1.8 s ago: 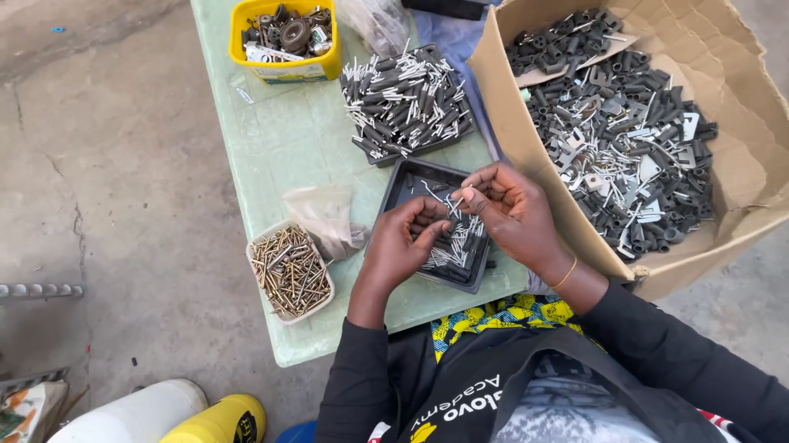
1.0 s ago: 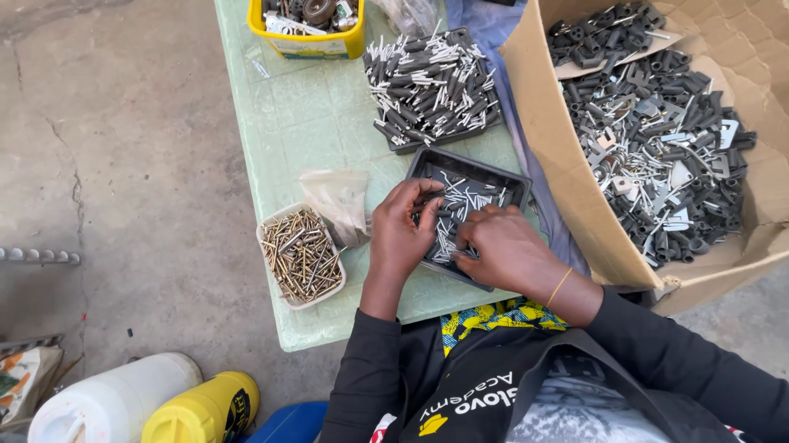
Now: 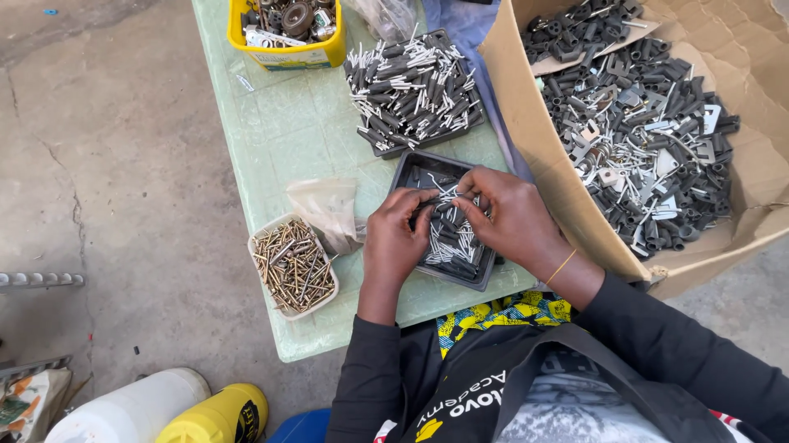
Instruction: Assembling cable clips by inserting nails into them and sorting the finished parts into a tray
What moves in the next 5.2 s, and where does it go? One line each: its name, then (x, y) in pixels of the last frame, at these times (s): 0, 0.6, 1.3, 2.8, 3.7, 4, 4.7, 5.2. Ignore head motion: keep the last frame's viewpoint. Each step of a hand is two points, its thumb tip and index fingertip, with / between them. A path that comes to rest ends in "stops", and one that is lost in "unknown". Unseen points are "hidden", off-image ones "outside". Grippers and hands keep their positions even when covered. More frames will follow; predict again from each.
black plastic tube clip: (427, 203) (417, 200) (419, 199) (411, 192) (412, 194) (416, 197) stops
left hand: (430, 208)/(437, 195) (424, 199)/(429, 186) (425, 200)/(431, 188) (418, 194)/(418, 181) (422, 196)/(421, 182) (426, 200)/(427, 187) stops
right hand: (456, 202)/(459, 193) (452, 213)/(456, 190) (453, 228)/(451, 220) (434, 229)/(437, 220) (445, 187)/(446, 176) (446, 181)/(450, 170) (459, 193)/(456, 190) (459, 194)/(466, 194)

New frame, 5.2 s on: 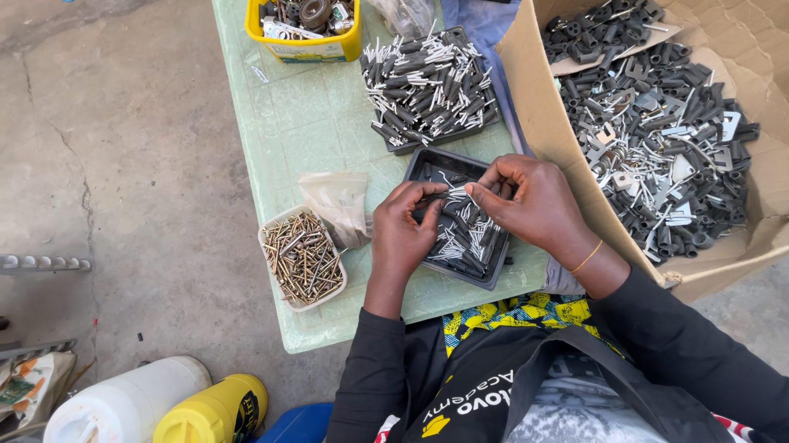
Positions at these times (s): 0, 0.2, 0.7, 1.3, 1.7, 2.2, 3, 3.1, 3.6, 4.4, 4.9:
bent silver nail: hidden hidden hidden hidden (462, 181) (450, 191) (459, 191) (458, 194) (455, 194) (460, 202) (461, 202)
left hand: (440, 200)/(444, 188) (440, 200)/(445, 188) (433, 194)/(436, 181) (432, 192)/(433, 181) (432, 194)/(433, 184) (432, 193)/(432, 182) (424, 191)/(426, 181) (423, 192)/(426, 181) (429, 194)/(429, 186) (441, 198)/(433, 189) (451, 203)/(443, 190)
right hand: (473, 192)/(480, 193) (468, 195)/(472, 198) (457, 199)/(468, 194) (443, 233)/(450, 227) (475, 197)/(471, 185) (467, 199)/(461, 192) (477, 189)/(469, 178) (473, 193)/(470, 186) (471, 193)/(466, 188) (476, 198)/(469, 182) (472, 200)/(465, 184)

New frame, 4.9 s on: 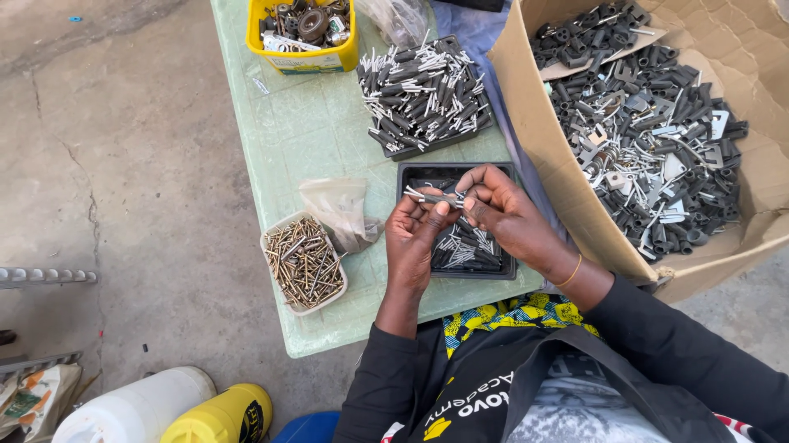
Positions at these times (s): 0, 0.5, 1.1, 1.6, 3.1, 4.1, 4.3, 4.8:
black plastic tube clip: (438, 199) (436, 196) (448, 193) (448, 197) (440, 134) (396, 83) hidden hidden
left hand: (446, 204)/(438, 193) (441, 199)/(430, 189) (419, 197)/(420, 185) (422, 200)/(424, 193) (419, 201)/(404, 176) (388, 207)/(388, 190) (369, 209)/(370, 191) (369, 207)/(375, 189)
right hand: (466, 201)/(459, 186) (460, 202)/(455, 194) (470, 193)/(467, 193) (474, 191)/(471, 198) (447, 142)/(444, 121) (400, 89)/(407, 73) (428, 143)/(425, 133) (463, 251)/(457, 239)

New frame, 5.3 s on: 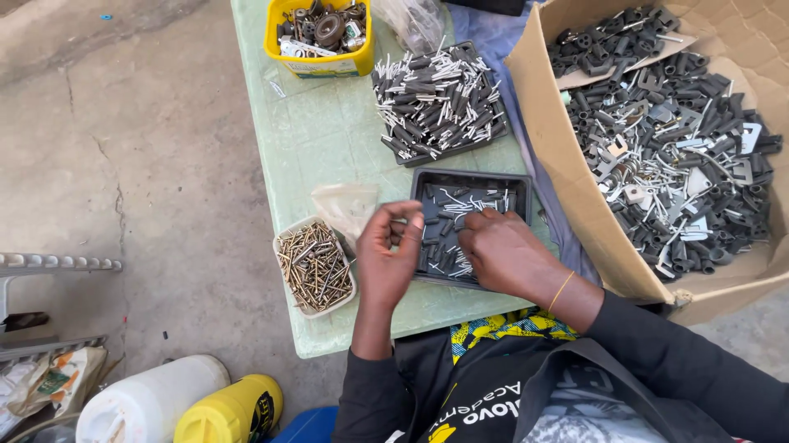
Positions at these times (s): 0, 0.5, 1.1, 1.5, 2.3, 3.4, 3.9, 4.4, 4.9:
black plastic tube clip: hidden hidden (448, 227) (438, 218) (422, 218) (422, 219) (423, 222) (428, 221) (426, 215)
left hand: (418, 218)/(415, 204) (470, 263)/(449, 241) (452, 232)/(449, 226) (434, 224)/(439, 212) (426, 220)/(428, 212) (425, 221)/(426, 212) (429, 222)/(427, 213) (439, 222)/(438, 213) (431, 216)/(434, 208)
right hand: (470, 257)/(473, 254) (478, 224)/(473, 214) (482, 216)/(476, 215) (487, 226)/(482, 221) (466, 265)/(468, 252) (436, 264)/(448, 262) (453, 237)/(448, 226) (456, 206)/(454, 195) (476, 203)/(468, 194)

